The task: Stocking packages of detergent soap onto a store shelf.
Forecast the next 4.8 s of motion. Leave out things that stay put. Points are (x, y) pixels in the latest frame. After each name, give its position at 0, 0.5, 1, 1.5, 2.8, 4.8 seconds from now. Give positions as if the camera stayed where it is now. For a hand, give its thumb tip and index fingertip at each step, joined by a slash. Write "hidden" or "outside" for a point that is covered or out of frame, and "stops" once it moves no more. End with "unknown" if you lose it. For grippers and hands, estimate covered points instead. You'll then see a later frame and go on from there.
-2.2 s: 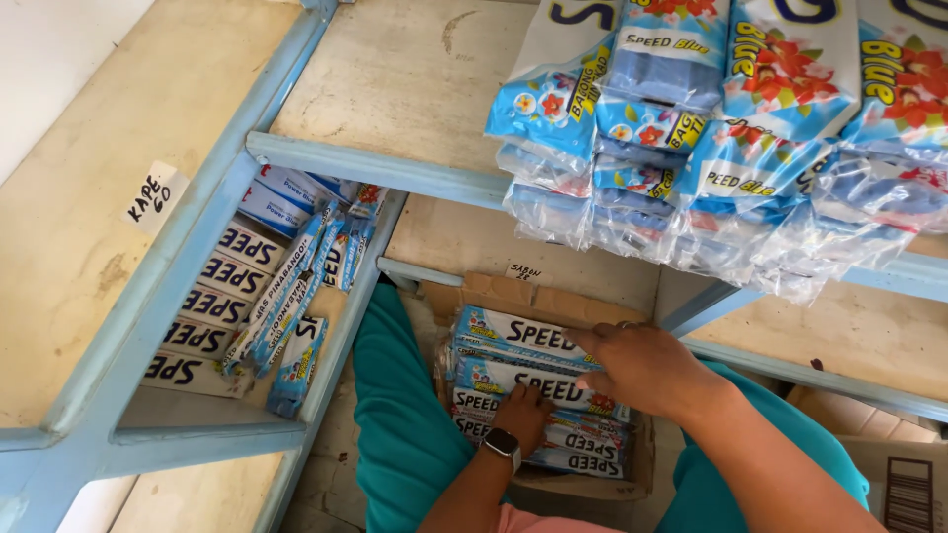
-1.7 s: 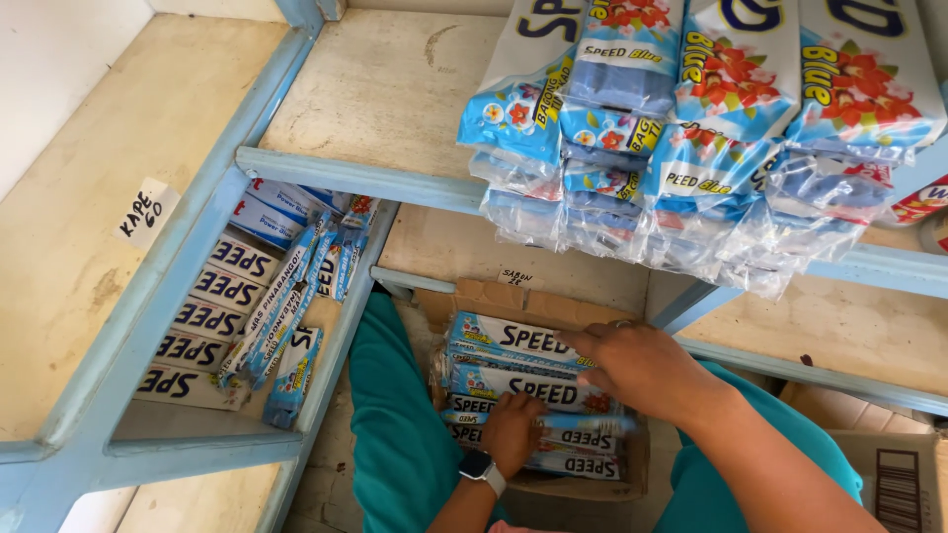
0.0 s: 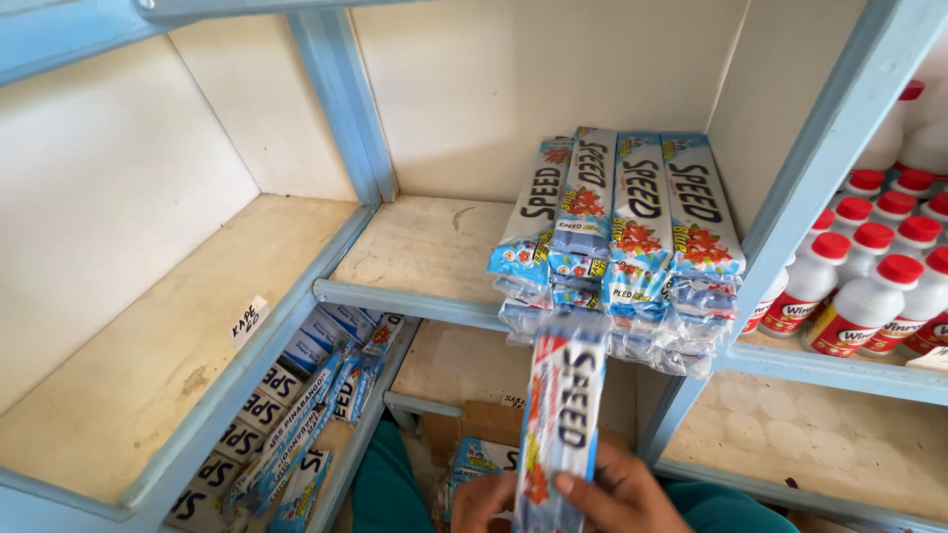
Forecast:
Speed detergent bar with red-marked wrapper: (561, 429) (655, 363) (697, 328) (725, 199) (700, 197) (700, 197)
blue and white Speed detergent bar: hidden hidden (623, 297) hidden hidden (576, 465)
right hand: (565, 483)/(549, 455) (706, 306)/(671, 305) (736, 296)/(693, 293) (616, 382)/(602, 377) (607, 414)/(596, 408) (611, 390)/(622, 337)

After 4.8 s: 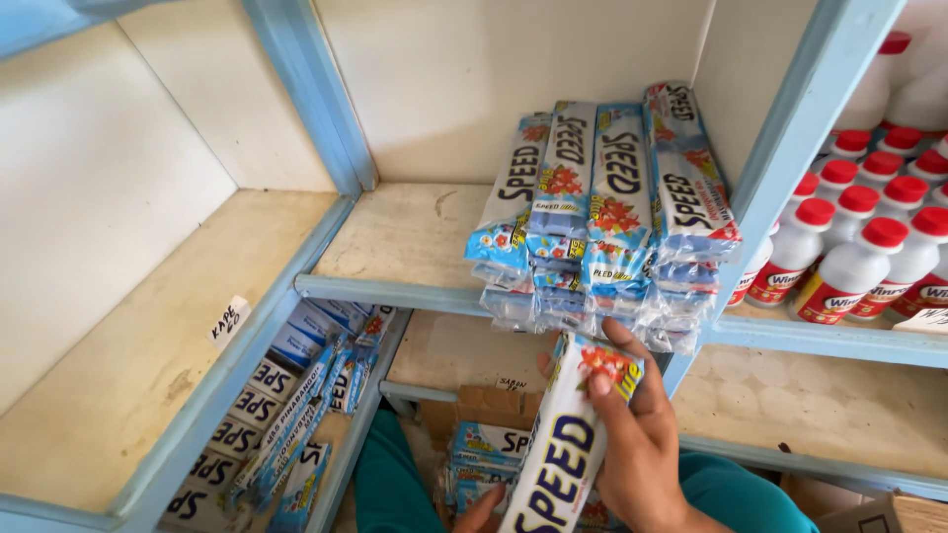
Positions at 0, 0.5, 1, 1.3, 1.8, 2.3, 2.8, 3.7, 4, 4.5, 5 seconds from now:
blue and white Speed detergent bar: (566, 452) (574, 366) (586, 305) (632, 181) (631, 148) (616, 162) stops
blue and white Speed detergent bar: (501, 443) (501, 443) (501, 443) (501, 443) (501, 443) (501, 443) (524, 447) (542, 450) (542, 459) (539, 447) (533, 469)
right hand: (599, 374)/(610, 319) (612, 233)/(583, 236) (636, 251)/(606, 246) (661, 310)/(632, 297) (641, 285)/(691, 224) (615, 299)/(686, 236) (568, 452)/(563, 427) (573, 486)/(560, 438) (576, 490)/(561, 441) (548, 473)/(531, 448) (550, 420)/(535, 384)

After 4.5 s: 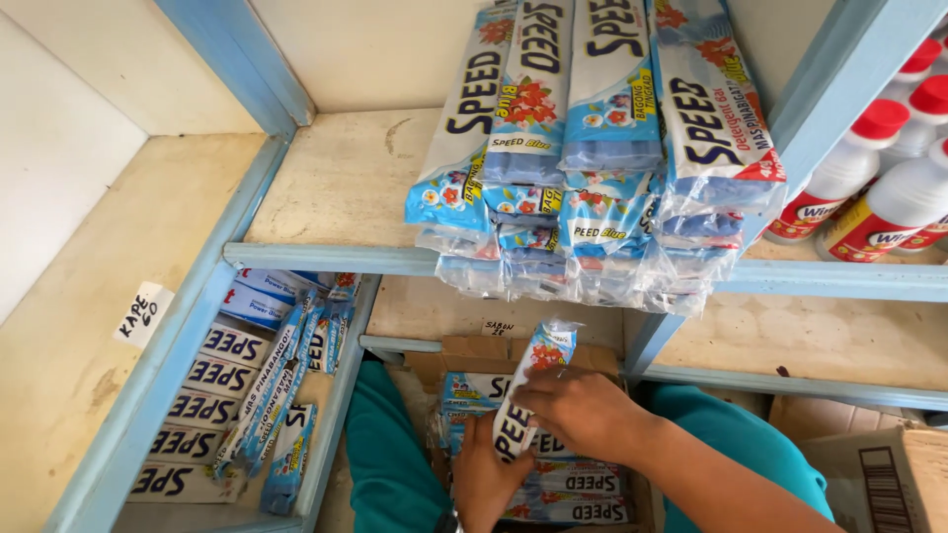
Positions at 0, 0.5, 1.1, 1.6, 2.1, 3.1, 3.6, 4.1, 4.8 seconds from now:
blue and white Speed detergent bar: (527, 397) (519, 429) (520, 386) (474, 322) (464, 285) (521, 75) (545, 24) (529, 63) (529, 63)
left hand: (531, 452)/(501, 415) (536, 479)/(495, 419) (519, 439)/(472, 400) unknown
right hand: (538, 424)/(519, 399) (537, 376)/(518, 337) (542, 319)/(535, 297) (526, 145)/(509, 152) (546, 130)/(504, 143) (546, 294)/(520, 301) (537, 333)/(523, 341) (562, 330)/(547, 332) (579, 324)/(567, 318)

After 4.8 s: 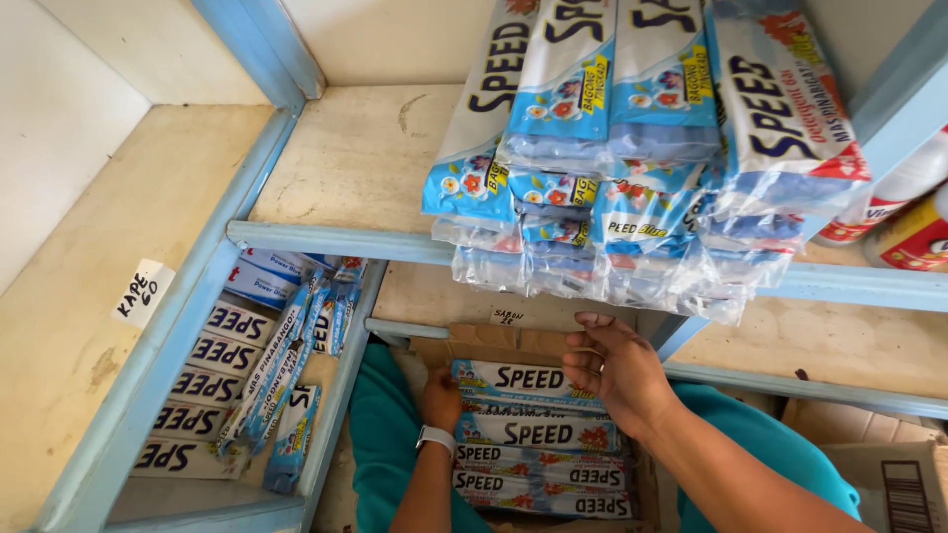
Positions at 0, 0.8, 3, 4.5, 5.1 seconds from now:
blue and white Speed detergent bar: (529, 381) (536, 389) outside (792, 392) outside
left hand: (452, 375)/(452, 366) (479, 373)/(478, 386) unknown
right hand: (594, 327)/(582, 320) (599, 325)/(581, 319) (574, 401)/(572, 319) (865, 185)/(754, 181) (851, 187)/(762, 171)

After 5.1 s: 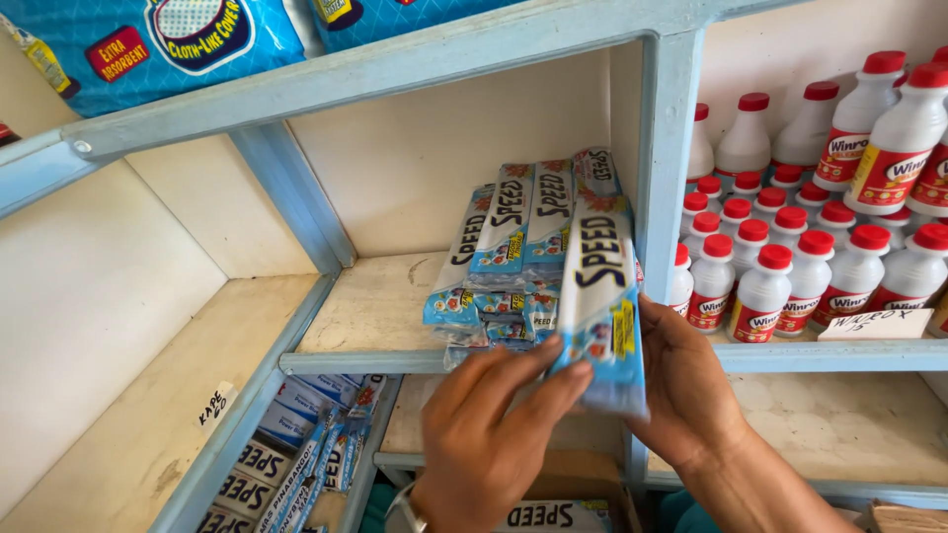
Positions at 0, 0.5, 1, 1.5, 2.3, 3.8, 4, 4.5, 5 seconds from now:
blue and white Speed detergent bar: (600, 296) (589, 214) (584, 204) (582, 212) stops
blue and white Speed detergent bar: (545, 515) (545, 515) (545, 515) (545, 515) outside outside outside (523, 405) (525, 376)
left hand: (559, 391)/(580, 365) (571, 281)/(587, 252) (577, 270)/(581, 243) (556, 386)/(569, 362) outside/(521, 501) outside outside unknown
right hand: (641, 300)/(597, 295) (604, 359)/(634, 300) (569, 319)/(599, 255) (549, 522)/(526, 488) (584, 530)/(567, 493) (530, 471)/(519, 452) (521, 478)/(510, 458) (545, 293)/(537, 298) (555, 279)/(522, 293)

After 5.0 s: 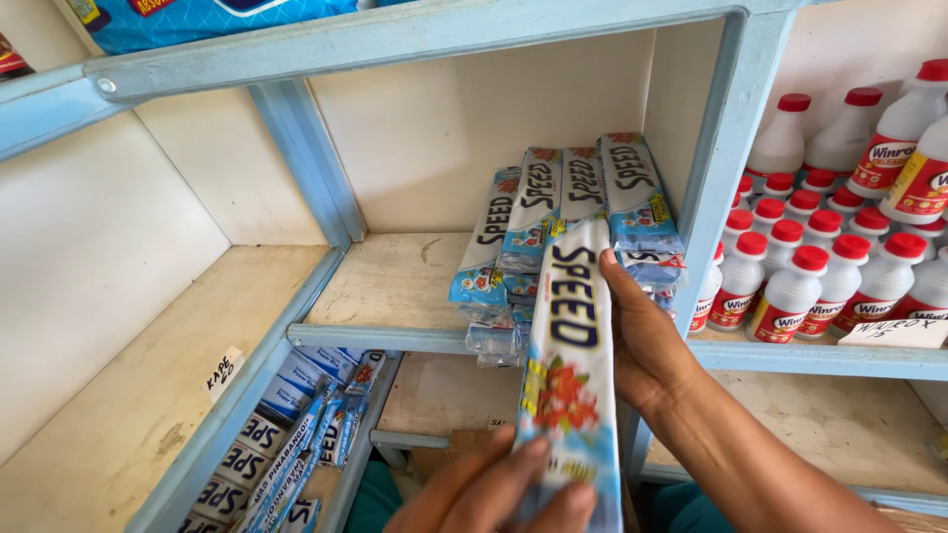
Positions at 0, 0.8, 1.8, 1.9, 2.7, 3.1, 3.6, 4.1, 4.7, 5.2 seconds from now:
blue and white Speed detergent bar: (572, 355) (582, 204) (570, 247) stops
blue and white Speed detergent bar: (534, 496) (534, 496) (534, 496) (534, 496) (534, 496) (536, 515) (536, 517) (517, 485) (538, 512) outside
left hand: (579, 485)/(588, 459) (573, 282)/(561, 243) (581, 257)/(567, 220) (579, 261)/(565, 218) (490, 466)/(501, 454) (514, 532)/(522, 506) (521, 532)/(523, 495) (532, 531)/(496, 499) outside/(537, 519) outside
right hand: (603, 260)/(564, 272) (612, 328)/(628, 281) (589, 312)/(615, 260) (590, 336)/(593, 297) outside/(519, 513) (575, 521)/(561, 470) (588, 508)/(571, 458) (547, 472)/(554, 434) (536, 472)/(538, 471) (535, 471)/(526, 455)

